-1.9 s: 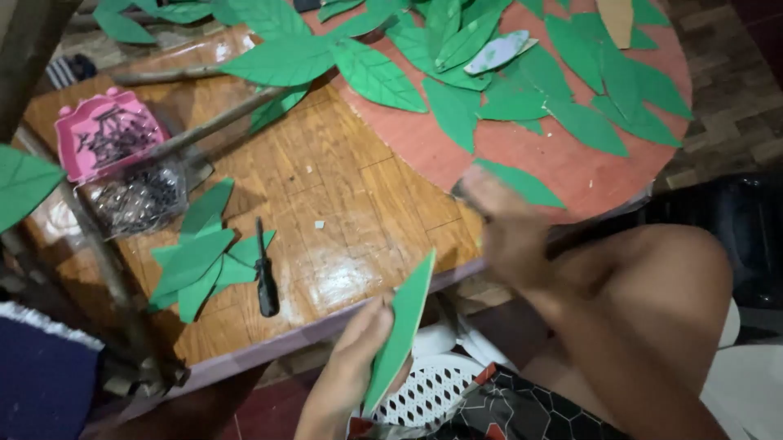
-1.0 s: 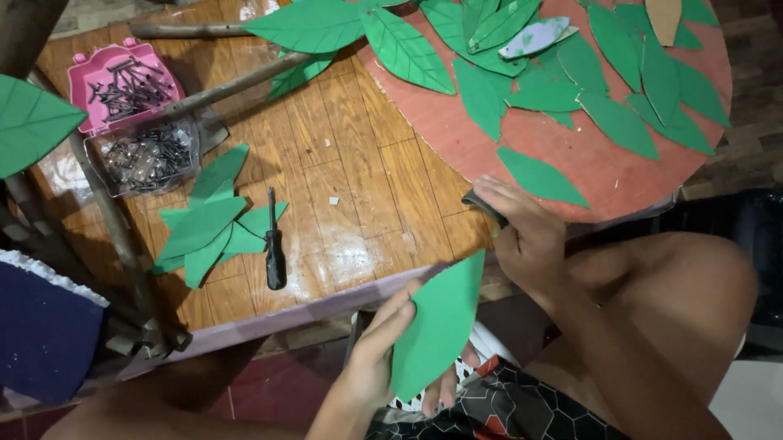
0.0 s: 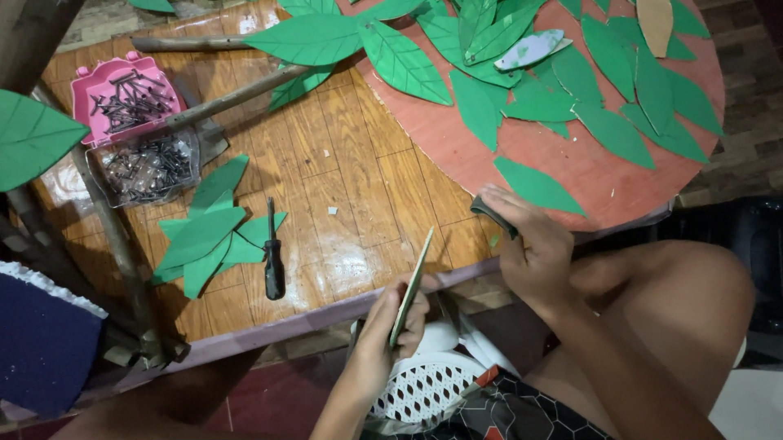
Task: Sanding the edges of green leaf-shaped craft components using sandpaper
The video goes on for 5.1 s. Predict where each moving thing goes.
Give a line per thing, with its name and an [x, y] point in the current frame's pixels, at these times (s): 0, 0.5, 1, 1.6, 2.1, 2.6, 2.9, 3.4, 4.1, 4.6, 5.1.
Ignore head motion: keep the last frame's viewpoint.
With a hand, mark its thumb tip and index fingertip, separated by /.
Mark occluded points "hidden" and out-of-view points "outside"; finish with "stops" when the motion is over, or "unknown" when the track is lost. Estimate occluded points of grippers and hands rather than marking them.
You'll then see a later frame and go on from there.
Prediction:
green leaf cutout with orange back: [412, 288] [422, 287] [427, 269] [428, 256] [420, 306] [430, 259] [435, 243] [427, 242] [405, 293] [411, 292] [407, 280]
dark sandpaper piece: [492, 215] [487, 224] [410, 317] [413, 299] [440, 257] [413, 279] [417, 287] [421, 282] [422, 276] [432, 286] [431, 287]
left hand: [392, 288]/[436, 282] [404, 290]/[434, 293] [406, 293]/[434, 287] [402, 291]/[425, 278] [410, 290]/[437, 287] [403, 288]/[430, 290] [403, 295]/[419, 269] [398, 286]/[422, 278] stops
right hand: [502, 232]/[487, 199] [501, 242]/[484, 208] [408, 329]/[395, 332] [416, 288]/[403, 281] [438, 254]/[434, 249] [419, 275]/[405, 273] [417, 287]/[403, 279] [433, 303]/[416, 288] [425, 312]/[416, 280] [435, 323]/[429, 285] [419, 325]/[418, 283]

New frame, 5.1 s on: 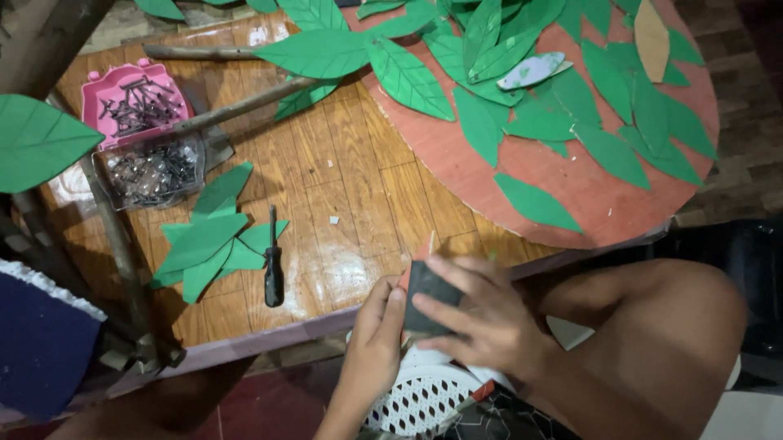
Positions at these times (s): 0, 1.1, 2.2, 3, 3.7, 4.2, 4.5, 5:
dark sandpaper piece: [432, 297] [437, 268] [432, 279] [425, 278] [431, 283] [426, 288] [420, 292] [439, 225]
left hand: [398, 296]/[422, 293] [394, 289]/[415, 284] [395, 291]/[414, 286] [389, 290]/[405, 284] [389, 289]/[408, 285] [391, 287]/[414, 289] [390, 289]/[415, 291] [383, 287]/[409, 282]
right hand: [420, 335]/[420, 293] [440, 301]/[432, 275] [434, 319]/[427, 274] [423, 322]/[425, 290] [437, 309]/[428, 289] [440, 297]/[437, 297] [431, 300]/[423, 296] [455, 260]/[438, 246]

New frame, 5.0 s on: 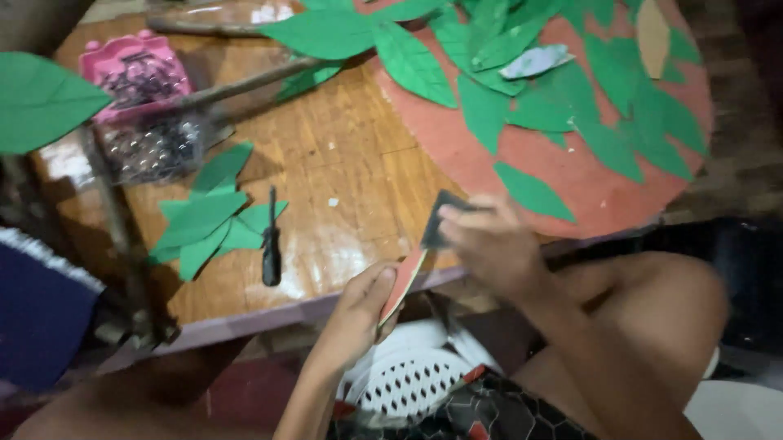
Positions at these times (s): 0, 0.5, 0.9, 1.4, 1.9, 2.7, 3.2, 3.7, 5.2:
green leaf cutout with orange back: [405, 279] [393, 291] [399, 292] [390, 297] [386, 305] [405, 295] [393, 302] [421, 277] [389, 284]
dark sandpaper piece: [445, 220] [419, 280] [429, 259] [422, 277] [414, 292] [443, 248] [423, 282] [412, 322] [439, 294]
left hand: [390, 275]/[415, 274] [390, 275]/[415, 279] [389, 277]/[411, 289] [384, 282]/[407, 295] [381, 283]/[408, 296] [391, 277]/[413, 298] [387, 288]/[408, 297] [397, 281]/[419, 303] [376, 263]/[398, 283]
right hand: [459, 255]/[444, 240] [419, 298]/[424, 278] [432, 280]/[429, 264] [412, 300]/[420, 282] [412, 307]/[415, 287] [434, 281]/[434, 261] [432, 288]/[427, 286] [442, 294]/[423, 298] [435, 305]/[425, 307]

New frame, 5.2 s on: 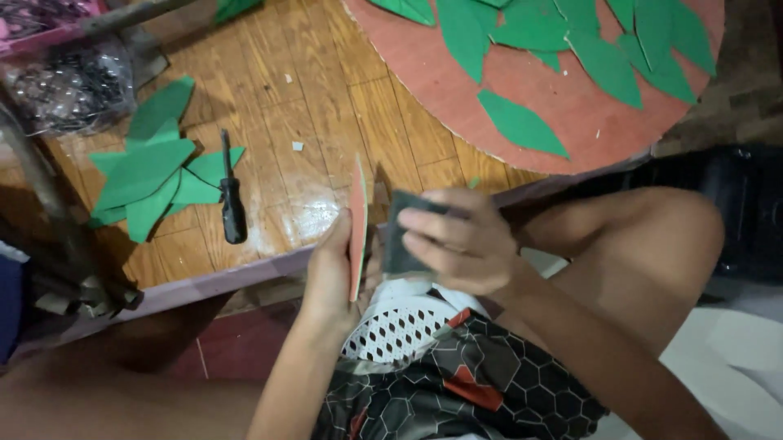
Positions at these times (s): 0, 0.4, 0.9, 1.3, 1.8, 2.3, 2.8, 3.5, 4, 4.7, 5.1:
green leaf cutout with orange back: [358, 227] [362, 221] [368, 206] [372, 210] [367, 198] [366, 219] [341, 221] [331, 214] [321, 218] [330, 209] [332, 234]
dark sandpaper piece: [411, 233] [388, 237] [386, 252] [373, 288] [383, 266] [394, 250] [380, 253] [373, 256] [362, 255] [361, 262] [359, 270]
left hand: [343, 205]/[368, 225] [347, 216]/[374, 218] [355, 207]/[377, 202] [362, 208]/[379, 201] [342, 194]/[371, 216] [348, 210]/[372, 232] [309, 211]/[342, 241] [300, 206]/[318, 169] [294, 215]/[319, 179] [304, 197]/[334, 204] [303, 216]/[333, 233]
right hand: [407, 246]/[396, 249] [382, 242]/[376, 252] [385, 261]/[373, 269] [394, 276]/[381, 269] [385, 274]/[375, 275] [386, 279]/[381, 258] [373, 285]/[367, 264] [382, 280]/[360, 262] [365, 275]/[354, 256] [378, 281]/[355, 261] [399, 283]/[371, 273]

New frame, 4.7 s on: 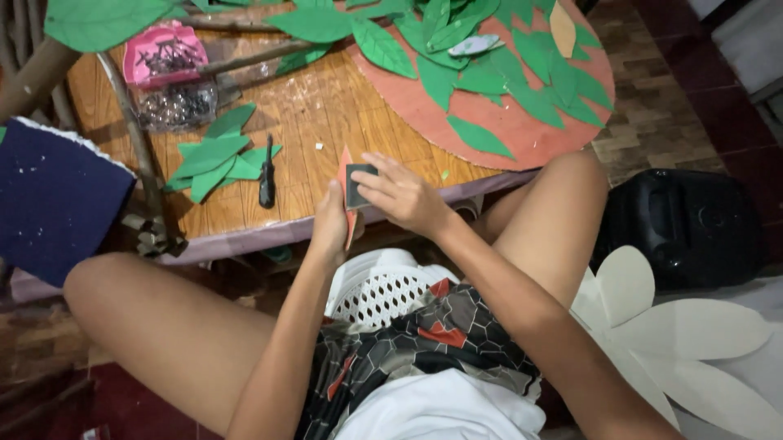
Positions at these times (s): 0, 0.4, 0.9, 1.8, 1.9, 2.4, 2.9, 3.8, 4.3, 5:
green leaf cutout with orange back: [345, 193] [345, 199] [352, 201] [361, 217] [363, 216] [369, 224] [360, 196] [363, 226] [371, 226] [377, 220]
dark sandpaper piece: [360, 186] [358, 181] [370, 179] [360, 201] [361, 197] [369, 195] [348, 214] [363, 200] [377, 178] [386, 170]
left hand: [329, 181]/[348, 191] [328, 182]/[345, 199] [336, 184]/[352, 208] [352, 190]/[364, 218] [353, 191]/[366, 220] [374, 197]/[374, 223] [374, 199]/[376, 223] [369, 196]/[371, 221] stops
right hand: [369, 197]/[356, 189] [381, 193]/[365, 185] [391, 193]/[372, 186] [398, 212]/[365, 210] [394, 217]/[364, 210] [380, 221]/[369, 206] [371, 228]/[351, 225] [395, 206]/[366, 205] [396, 191]/[370, 184] [402, 189]/[380, 178]

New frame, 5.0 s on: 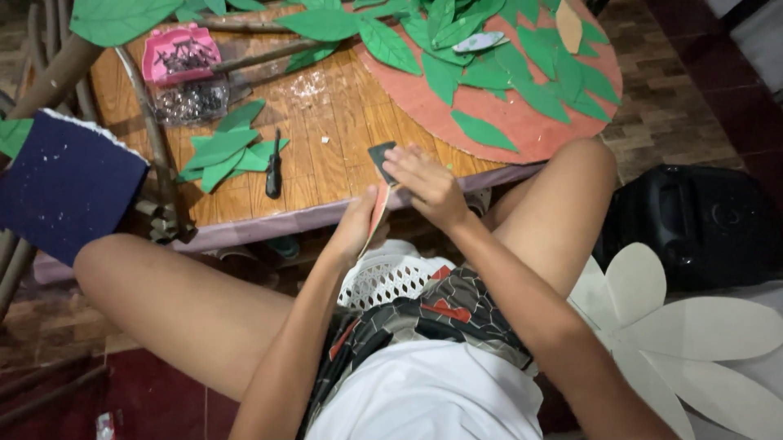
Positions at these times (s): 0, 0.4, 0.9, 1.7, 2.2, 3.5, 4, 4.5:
green leaf cutout with orange back: [378, 210] [364, 203] [354, 205] [359, 213] [357, 201] [341, 133] [350, 113] [355, 135]
dark sandpaper piece: [385, 161] [366, 177] [345, 204] [362, 190] [356, 180] [360, 149] [371, 129] [373, 153]
left hand: [369, 182]/[373, 211] [358, 175]/[364, 204] [363, 178]/[365, 206] [361, 186]/[366, 199] [353, 176]/[359, 189] [344, 129]/[343, 137] [353, 112]/[351, 121] [355, 129]/[356, 138]
right hand: [401, 180]/[380, 169] [401, 188]/[368, 182] [378, 212]/[347, 216] [390, 196]/[360, 193] [388, 188]/[357, 185] unknown

